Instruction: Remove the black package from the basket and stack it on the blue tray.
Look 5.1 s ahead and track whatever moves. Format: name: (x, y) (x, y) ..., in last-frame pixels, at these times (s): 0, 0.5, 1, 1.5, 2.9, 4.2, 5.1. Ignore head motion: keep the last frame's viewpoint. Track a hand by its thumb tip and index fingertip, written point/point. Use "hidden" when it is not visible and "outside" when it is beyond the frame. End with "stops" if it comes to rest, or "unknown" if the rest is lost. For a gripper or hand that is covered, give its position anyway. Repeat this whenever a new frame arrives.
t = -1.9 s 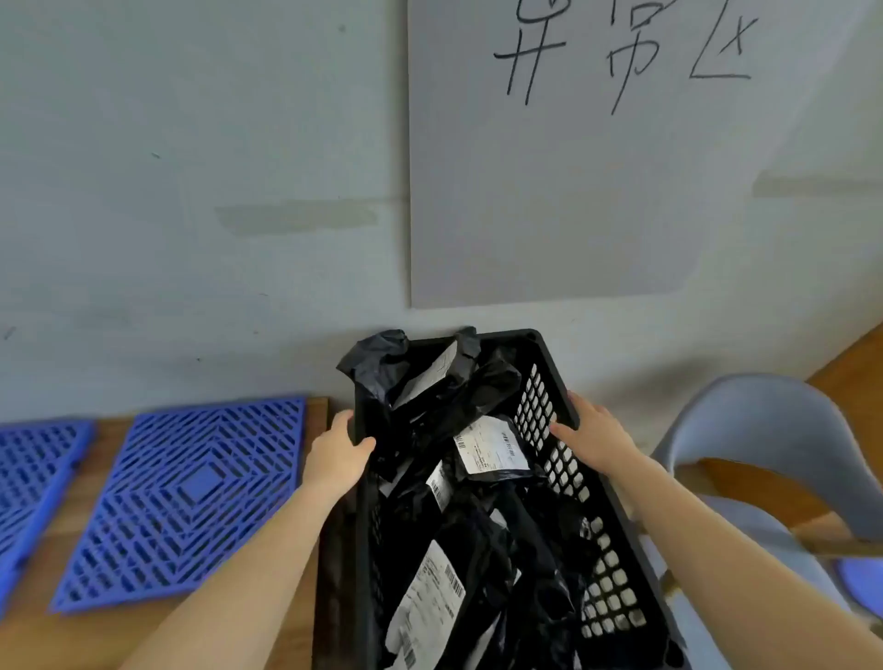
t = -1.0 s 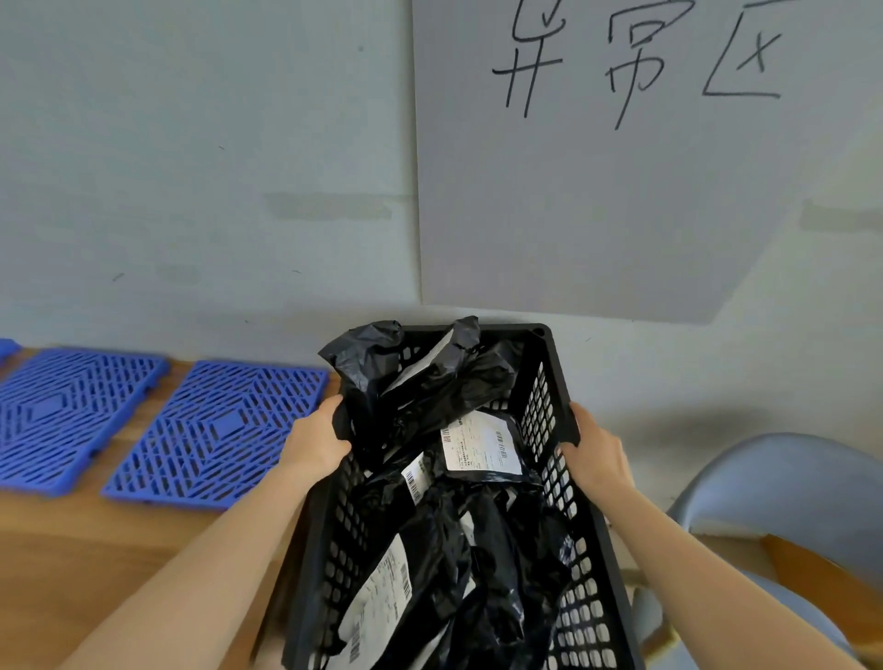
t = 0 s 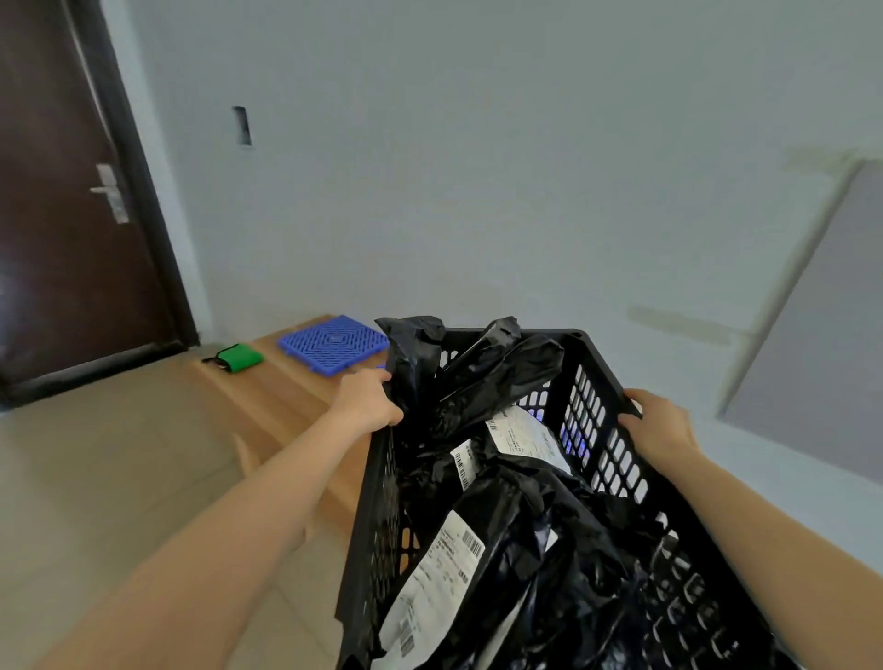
black plastic basket: (524, 511) (378, 457) (363, 443) (368, 438) (417, 437) stops
black package with cracked label: (476, 355) (476, 355) (476, 355) (476, 355) (251, 321) (271, 276) (256, 252)
left hand: (394, 416)/(389, 373) (256, 403)/(232, 370) (263, 412)/(232, 389) (267, 402)/(238, 381) (272, 323)/(280, 304) (285, 267)/(287, 243) (264, 263)/(271, 243)
right hand: (627, 416)/(622, 395) (433, 353)/(426, 344) (391, 342)/(381, 331) (391, 339)/(383, 329) (277, 328)/(306, 317) (292, 262)/(318, 249) (283, 264)/(292, 254)

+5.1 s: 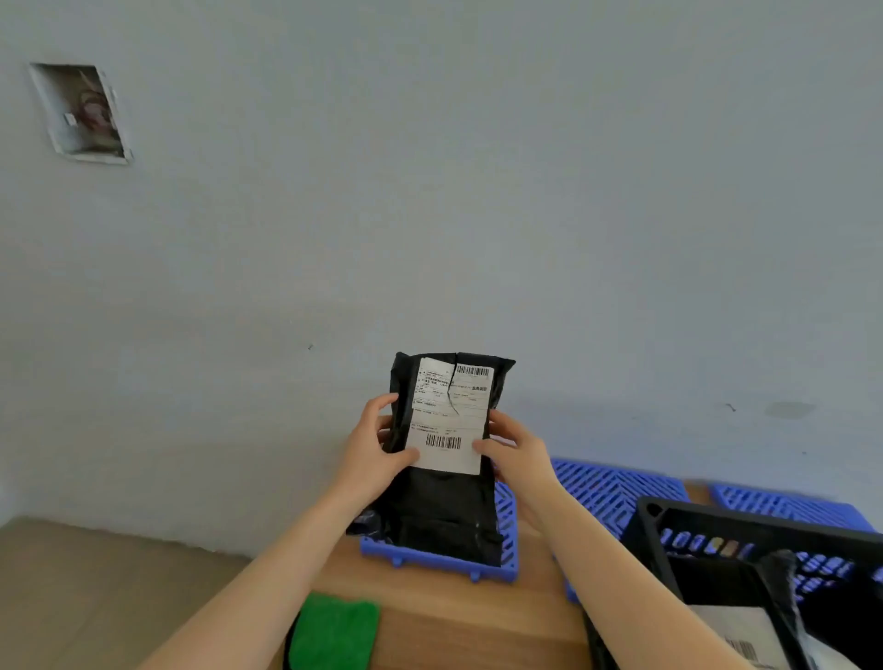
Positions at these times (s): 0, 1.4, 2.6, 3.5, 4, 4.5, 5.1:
black package with cracked label: (444, 453) (406, 467) (405, 479) stops
black package with white label: (738, 624) (738, 624) (738, 624) outside (816, 626) (816, 615) (642, 404)
left hand: (417, 454)/(401, 398) (396, 479)/(392, 441) (652, 506)/(652, 485) (749, 619)/(772, 567) (775, 657)/(753, 553) (794, 662)/(773, 551) (611, 422)/(597, 358)
right hand: (473, 445)/(478, 414) (416, 488)/(427, 457) (760, 538)/(747, 506) (758, 651)/(777, 585) outside outside (666, 413)/(714, 360)

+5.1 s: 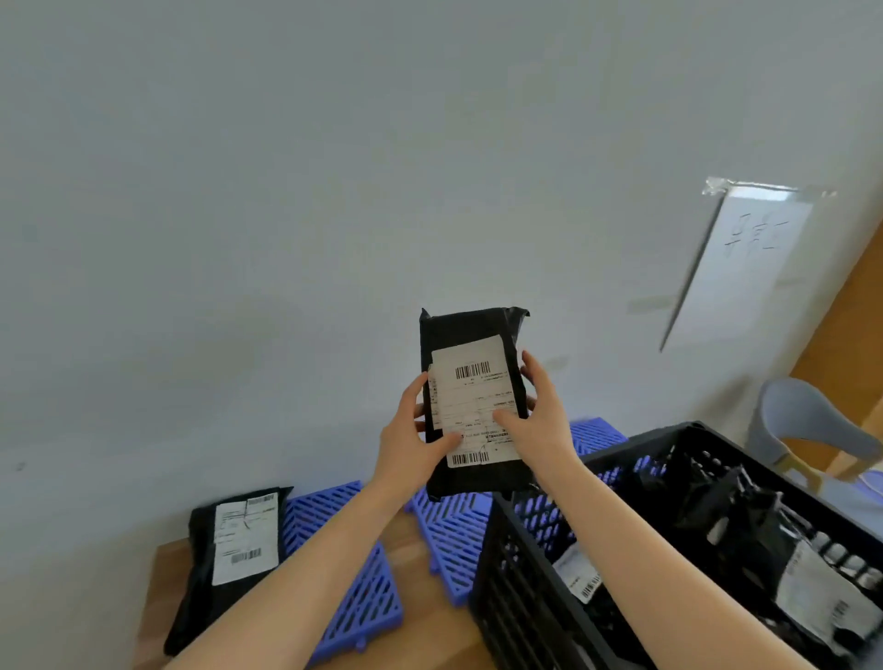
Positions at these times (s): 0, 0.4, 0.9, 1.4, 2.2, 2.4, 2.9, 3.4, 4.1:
black package with white label: (475, 402) (289, 435) (239, 518) (240, 541) stops
left hand: (458, 432)/(430, 374) (272, 464)/(247, 415) (219, 547)/(200, 513) (214, 566)/(201, 536) (268, 472)/(269, 456) (358, 443)/(362, 429) (625, 499)/(621, 475) (611, 527)/(571, 504) (620, 549)/(559, 543)
right hand: (500, 408)/(522, 351) (312, 443)/(319, 418) (258, 528)/(277, 475) (257, 553)/(272, 506) (327, 474)/(340, 455) (406, 445)/(412, 433) (692, 471)/(682, 457) (644, 494)/(633, 481) (621, 542)/(598, 524)

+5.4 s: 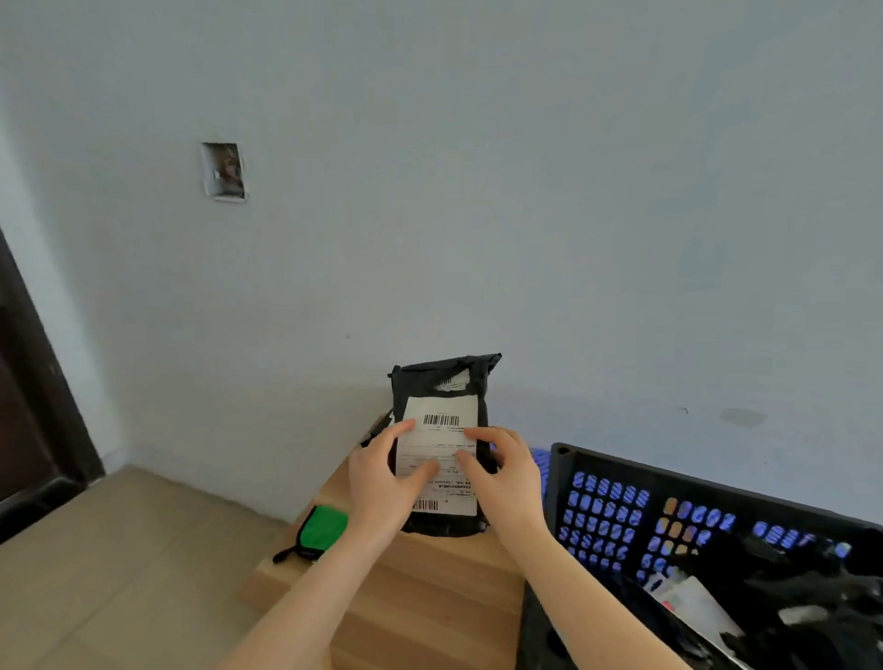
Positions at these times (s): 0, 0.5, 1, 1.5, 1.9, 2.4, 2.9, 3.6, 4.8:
black package with layered labels: (440, 445) (392, 383) (400, 393) (404, 410) stops
black package with peeling label: hidden hidden hidden hidden hidden hidden hidden (861, 583) (782, 513)
left hand: (446, 461)/(418, 418) (376, 398)/(365, 360) (391, 398)/(387, 375) (396, 408)/(395, 396) (402, 405)/(400, 394) (444, 372)/(447, 361) (627, 443)/(633, 426) (875, 654)/(864, 602) (668, 469)/(644, 424)
right hand: (461, 452)/(466, 428) (405, 395)/(419, 358) (412, 397)/(419, 378) (415, 413)/(418, 402) (421, 406)/(424, 397) (479, 376)/(476, 373) (674, 440)/(666, 432) outside (760, 504)/(766, 465)

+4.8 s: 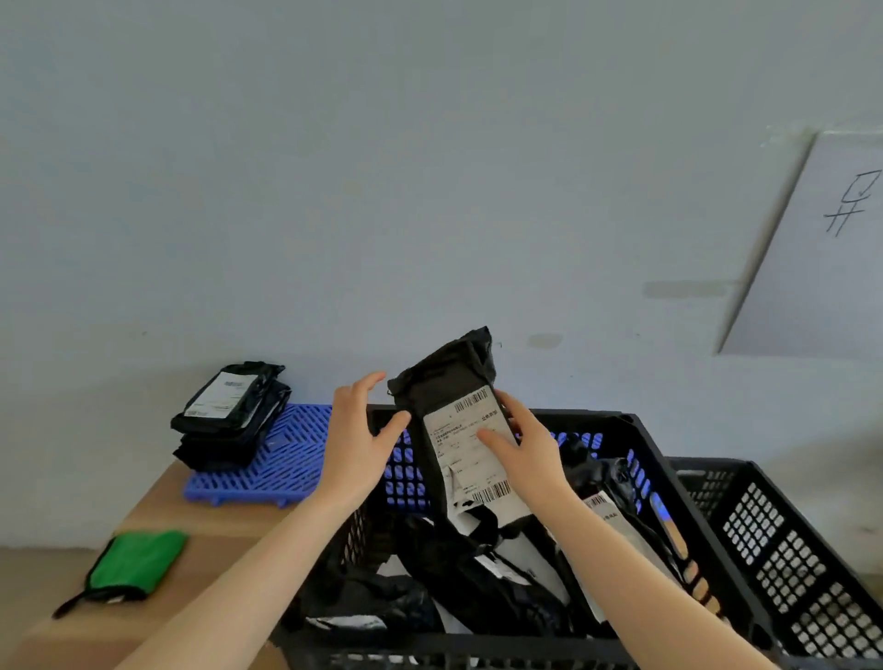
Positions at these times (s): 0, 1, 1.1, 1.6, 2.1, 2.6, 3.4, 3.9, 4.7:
black package with peeling label: (462, 435) (239, 375) (232, 372) (227, 383) (235, 398) (226, 391) (230, 383) stops
black package with torn label: (621, 539) (621, 539) (621, 539) (621, 539) (621, 539) (621, 539) (621, 539) (586, 517) (557, 487)
left hand: (406, 412)/(385, 373) (198, 379)/(197, 354) (190, 373)/(193, 354) (183, 374)/(194, 362) (195, 389)/(205, 374) (193, 365)/(200, 355) (410, 427)/(419, 412) (583, 511)/(591, 467) (530, 450)/(528, 413)
right hand: (483, 426)/(491, 388) (245, 375)/(252, 352) (235, 372)/(248, 345) (226, 382)/(239, 355) (224, 393)/(241, 373) (229, 370)/(244, 357) (457, 428)/(462, 416) (589, 515)/(634, 465) (543, 466)/(557, 427)

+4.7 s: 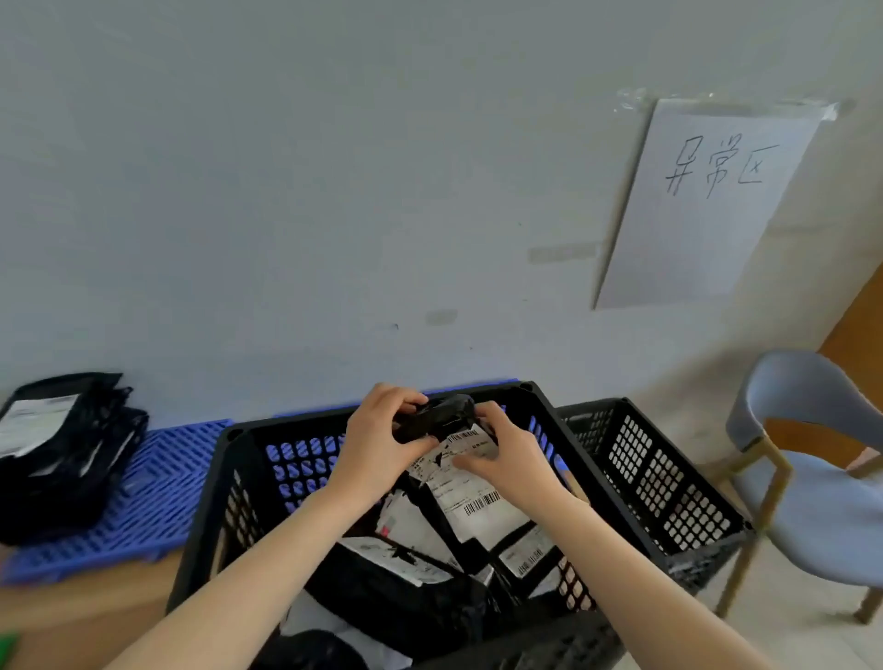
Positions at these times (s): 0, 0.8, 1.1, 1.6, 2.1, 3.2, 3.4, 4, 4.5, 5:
black package with torn label: (466, 483) outside outside outside outside (15, 410) stops
black package with white label: (528, 555) (528, 555) (528, 555) (528, 555) (528, 555) (528, 555) (528, 555) (507, 514) (495, 495) (382, 416)
left hand: (435, 444)/(428, 405) outside outside outside outside (187, 405)/(189, 385) (292, 438)/(293, 418) (473, 474)/(473, 438) (469, 451)/(470, 424) (319, 394)/(292, 354)
right hand: (451, 459)/(460, 414) (4, 384)/(68, 348) outside outside/(2, 346) (36, 407)/(56, 364) (249, 390)/(248, 385) (359, 425)/(354, 418) (485, 477)/(513, 427) (480, 458)/(491, 426) (379, 371)/(399, 349)

